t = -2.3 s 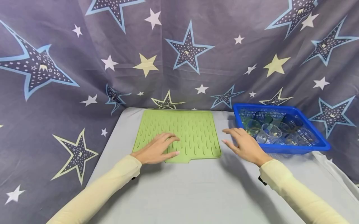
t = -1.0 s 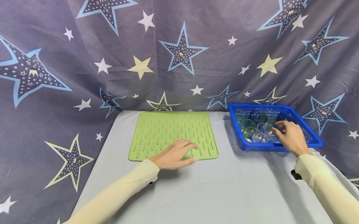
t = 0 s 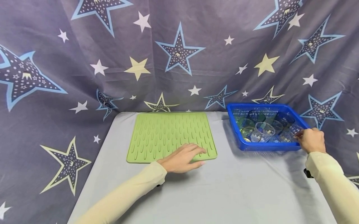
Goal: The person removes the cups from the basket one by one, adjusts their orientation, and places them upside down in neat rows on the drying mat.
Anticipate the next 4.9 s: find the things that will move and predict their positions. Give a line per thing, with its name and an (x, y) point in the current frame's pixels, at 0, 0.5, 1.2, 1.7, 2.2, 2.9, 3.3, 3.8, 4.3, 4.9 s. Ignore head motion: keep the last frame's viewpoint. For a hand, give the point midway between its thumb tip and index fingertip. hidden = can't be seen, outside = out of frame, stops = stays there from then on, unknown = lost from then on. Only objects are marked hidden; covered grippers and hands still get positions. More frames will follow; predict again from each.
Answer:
amber translucent cup: (291, 133) (290, 133) (294, 127) (288, 118) (272, 117) (244, 125) (232, 132) (224, 136) (214, 134) (198, 131)
left hand: (200, 156) (200, 156) (201, 154) (200, 153) (200, 149) (203, 143) (209, 137) (210, 137) (202, 131) (189, 126)
right hand: (290, 136) (289, 136) (298, 127) (292, 121) (274, 122) (248, 131) (236, 137) (228, 142) (235, 141) (240, 142)

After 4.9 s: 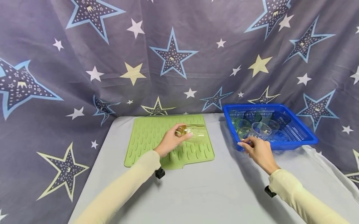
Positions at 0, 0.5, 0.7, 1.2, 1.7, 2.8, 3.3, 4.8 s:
amber translucent cup: (192, 133) (170, 128) (162, 127) (146, 125) (139, 124) (143, 120) (144, 121) (141, 120)
left hand: (185, 129) (166, 122) (159, 121) (141, 117) (133, 116) (139, 114) (141, 113) (191, 135)
right hand: (236, 143) (235, 143) (235, 143) (234, 143) (234, 142) (234, 143) (235, 143) (236, 135)

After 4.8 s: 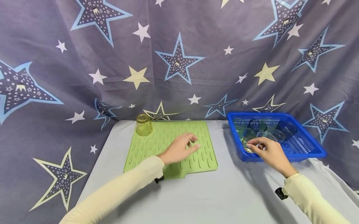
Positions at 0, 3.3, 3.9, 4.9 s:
pale blue translucent cup: hidden hidden (289, 137) (251, 143)
left hand: (194, 142) (206, 162) (206, 160) (202, 147)

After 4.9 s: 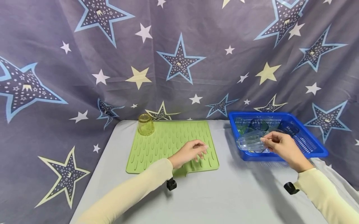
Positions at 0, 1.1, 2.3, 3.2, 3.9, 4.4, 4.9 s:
pale blue translucent cup: (252, 142) (220, 153) (190, 143) (152, 138) (140, 137) (142, 139) (143, 138)
left hand: (203, 147) (209, 148) (183, 135) (147, 130) (135, 131) (139, 131) (140, 130)
right hand: (256, 139) (224, 150) (239, 151) (241, 153) stops

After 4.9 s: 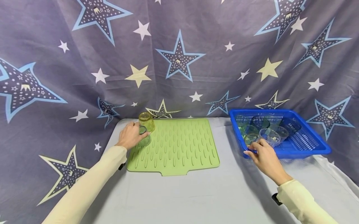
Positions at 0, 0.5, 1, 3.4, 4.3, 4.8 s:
pale yellow translucent cup: (280, 134) (280, 134) (280, 134) hidden hidden (287, 125)
left hand: (140, 129) (140, 128) (148, 128) (202, 161) (197, 157) (197, 154)
right hand: (242, 151) (241, 150) (240, 142) unknown

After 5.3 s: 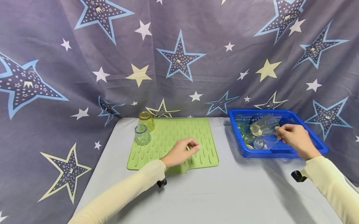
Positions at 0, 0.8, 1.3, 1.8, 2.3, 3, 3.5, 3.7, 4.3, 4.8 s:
pale yellow translucent cup: (265, 126) (224, 143) (215, 147) (197, 139) (175, 137) (149, 145) (136, 150) stops
left hand: (196, 147) (203, 145) (204, 145) (188, 136) (168, 133) (144, 138) (133, 143) (131, 142) (135, 145) (137, 144)
right hand: (270, 131) (229, 146) (221, 150) (232, 147) (240, 149) stops

